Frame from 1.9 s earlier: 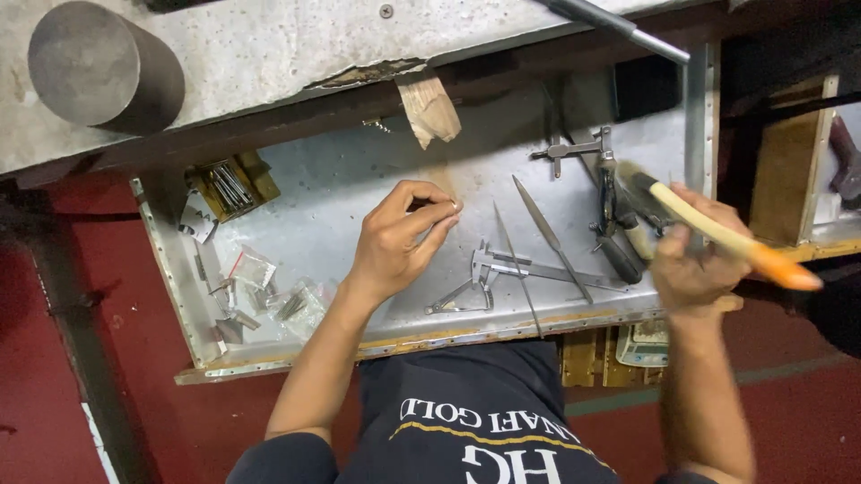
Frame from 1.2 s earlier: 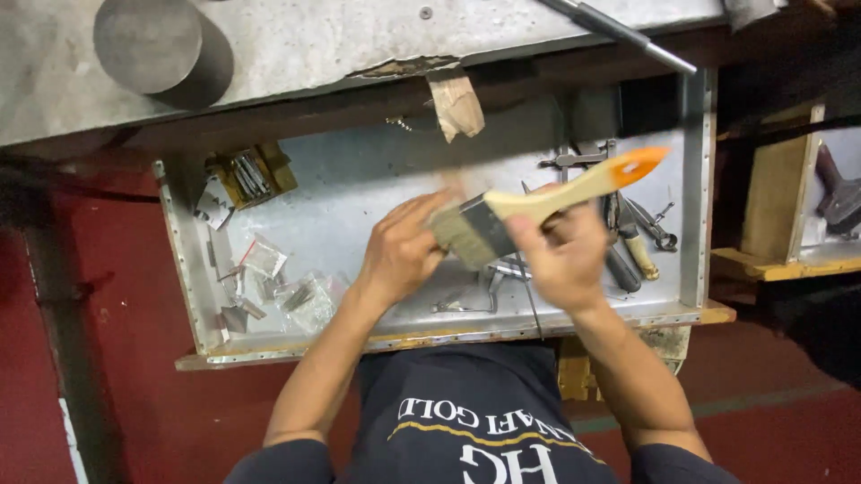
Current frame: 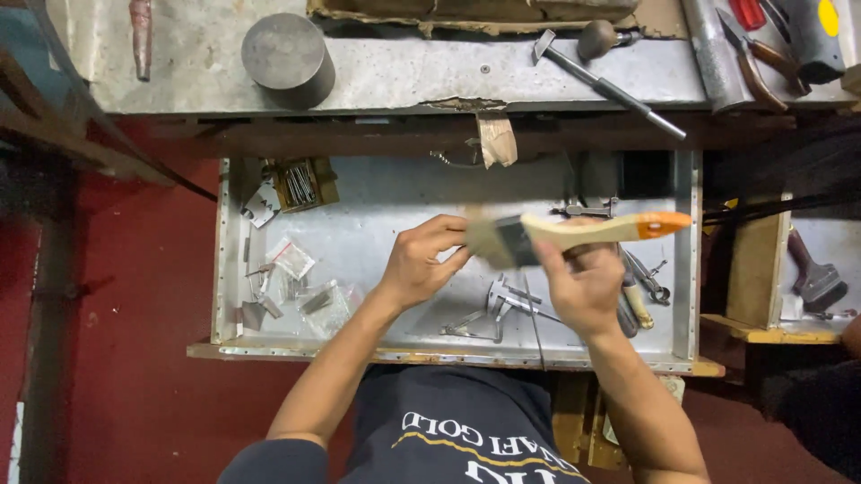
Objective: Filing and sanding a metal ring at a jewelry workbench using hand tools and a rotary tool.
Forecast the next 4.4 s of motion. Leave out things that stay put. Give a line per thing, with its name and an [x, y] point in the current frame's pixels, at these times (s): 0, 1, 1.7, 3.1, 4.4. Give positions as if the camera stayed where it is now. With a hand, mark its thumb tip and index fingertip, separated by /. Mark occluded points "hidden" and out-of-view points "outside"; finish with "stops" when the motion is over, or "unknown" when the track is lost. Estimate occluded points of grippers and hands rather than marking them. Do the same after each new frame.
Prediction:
small gold ring: hidden [493, 242] [552, 301] hidden hidden
paintbrush with orange-tipped wooden handle: [565, 234] [594, 240] [580, 269] stops
left hand: [474, 245]/[479, 243] [497, 254]/[495, 243] [525, 300]/[533, 290] [437, 225]/[437, 216] [434, 222]/[433, 215]
right hand: [536, 240]/[547, 246] [581, 230]/[581, 230] [568, 303]/[564, 301] [581, 284]/[575, 282] [658, 339]/[681, 339]

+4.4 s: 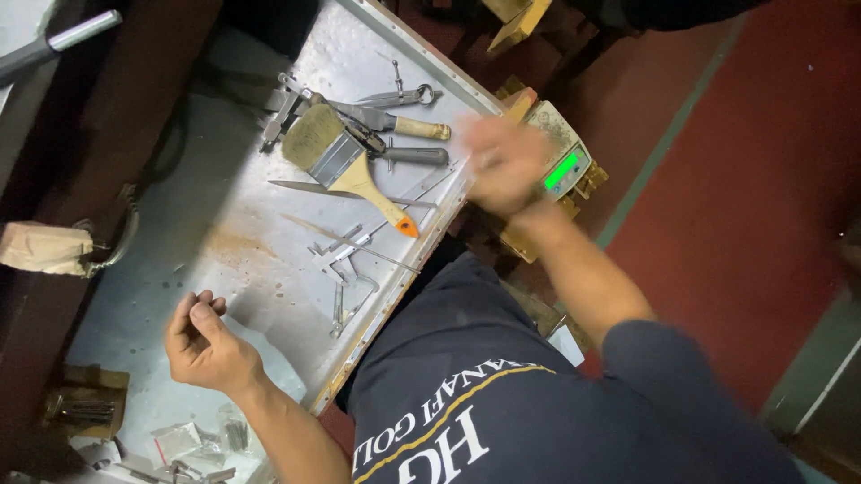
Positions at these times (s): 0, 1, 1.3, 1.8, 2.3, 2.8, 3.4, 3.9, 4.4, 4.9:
small gold ring: hidden hidden [312, 322] [239, 379] [220, 268] [210, 289] [227, 366] [211, 348] [234, 345] [245, 342]
paintbrush with orange-tipped wooden handle: [350, 169] [350, 169] [350, 169] [346, 172] [321, 271] [328, 346] [373, 227] stops
left hand: [194, 305]/[189, 298] [350, 295]/[330, 276] [320, 327]/[311, 318] [256, 385]/[249, 377] [216, 313]/[234, 250] [200, 333]/[224, 272] [240, 371]/[233, 367] [218, 355]/[194, 347] [238, 349]/[221, 343] [250, 348]/[231, 338]
right hand: [445, 159]/[460, 134] [410, 207]/[410, 206] [314, 318]/[303, 317] [348, 187]/[322, 204] [287, 301]/[269, 268] [293, 355]/[268, 362] outside [441, 33]/[447, 45] [467, 73]/[464, 78] [487, 94]/[495, 107]

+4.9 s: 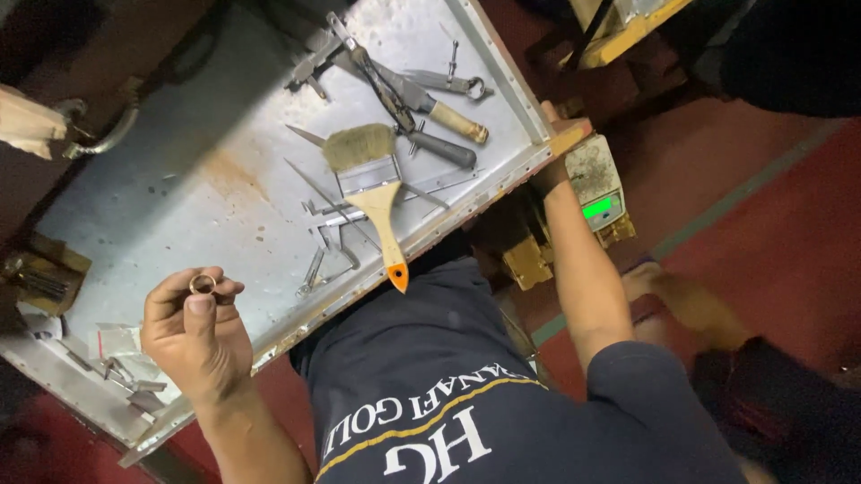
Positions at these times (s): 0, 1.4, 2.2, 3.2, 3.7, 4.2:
small gold ring: [202, 285] hidden [40, 176] [58, 163] [53, 161] [50, 161]
silver rotary tool handpiece with black cable: hidden [270, 271] [159, 156] [189, 163] [185, 172] [183, 171]
left hand: [203, 294]/[191, 276] [141, 253]/[135, 220] [50, 191]/[16, 143] [70, 178]/[24, 118] [69, 176]/[15, 118] [67, 177]/[13, 119]
right hand: [544, 112]/[546, 127] [251, 289]/[212, 263] [135, 179]/[145, 135] [164, 185]/[172, 148] [164, 190]/[166, 154] [159, 190]/[163, 154]

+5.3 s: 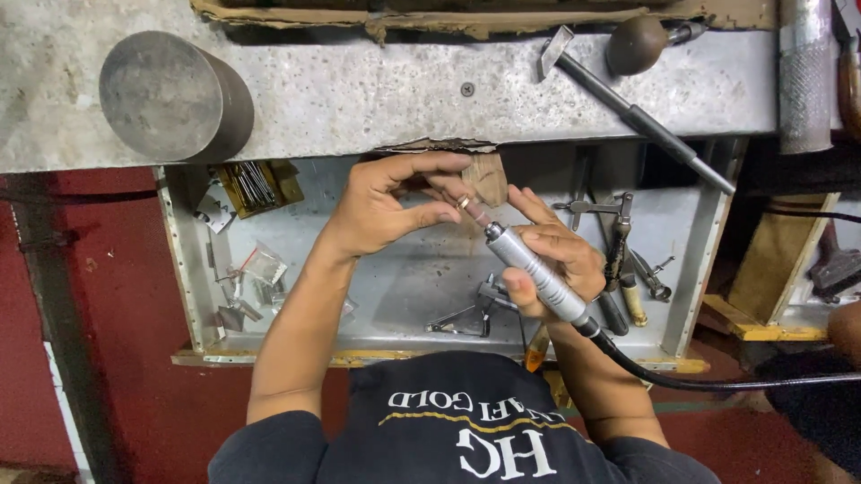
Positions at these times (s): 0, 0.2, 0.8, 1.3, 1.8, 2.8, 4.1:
left hand: [465, 218]/[467, 157] [462, 219]/[465, 159] [460, 217]/[467, 193] [463, 218]/[465, 165] [464, 225]/[464, 164] [460, 221]/[462, 153] [463, 215]/[461, 151]
right hand: [505, 269]/[523, 244] [503, 273]/[520, 248] [507, 273]/[521, 247] [507, 271]/[523, 246] [524, 275]/[532, 247] [507, 272]/[523, 250] [522, 274]/[533, 244]

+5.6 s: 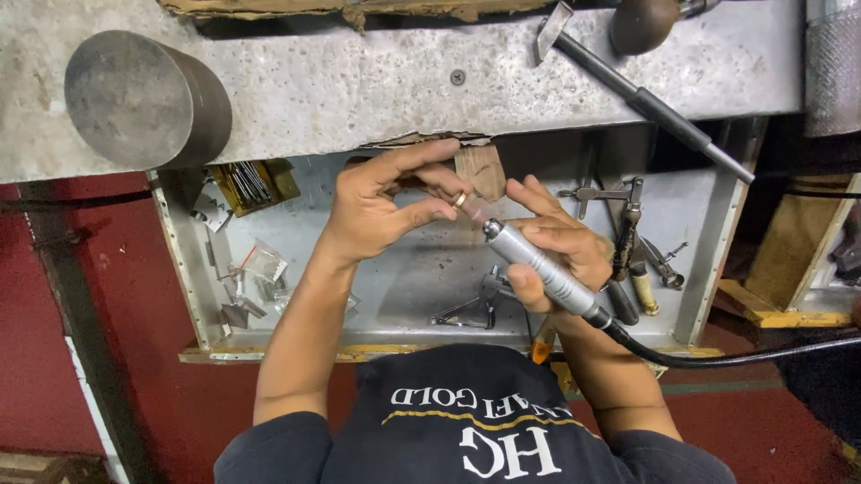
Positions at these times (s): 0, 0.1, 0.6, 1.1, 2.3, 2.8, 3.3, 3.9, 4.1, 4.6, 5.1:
silver rotary tool handpiece with black cable: [538, 266] [537, 265] [544, 267] [546, 268] [553, 265] [541, 267] [556, 265] [539, 267] [543, 267] [542, 266] [557, 266]
right hand: [509, 269]/[526, 239] [507, 270]/[525, 239] [514, 270]/[532, 240] [518, 272]/[534, 239] [527, 271]/[538, 237] [512, 266]/[527, 241] [538, 270]/[543, 238] [509, 266]/[527, 240] [517, 269]/[530, 238] [511, 265]/[527, 237] [533, 268]/[545, 237]

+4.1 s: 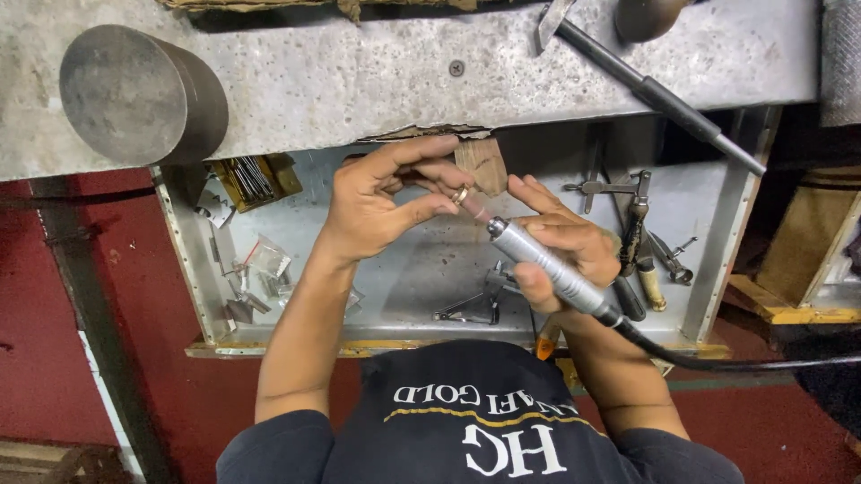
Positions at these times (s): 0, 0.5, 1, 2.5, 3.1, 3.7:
silver rotary tool handpiece with black cable: [546, 263] [545, 262] [560, 262] [554, 258] [564, 261] [554, 258]
right hand: [519, 265]/[533, 234] [513, 261]/[529, 233] [536, 264]/[548, 233] [533, 262]/[544, 232] [550, 263]/[555, 231] [541, 259]/[550, 230]

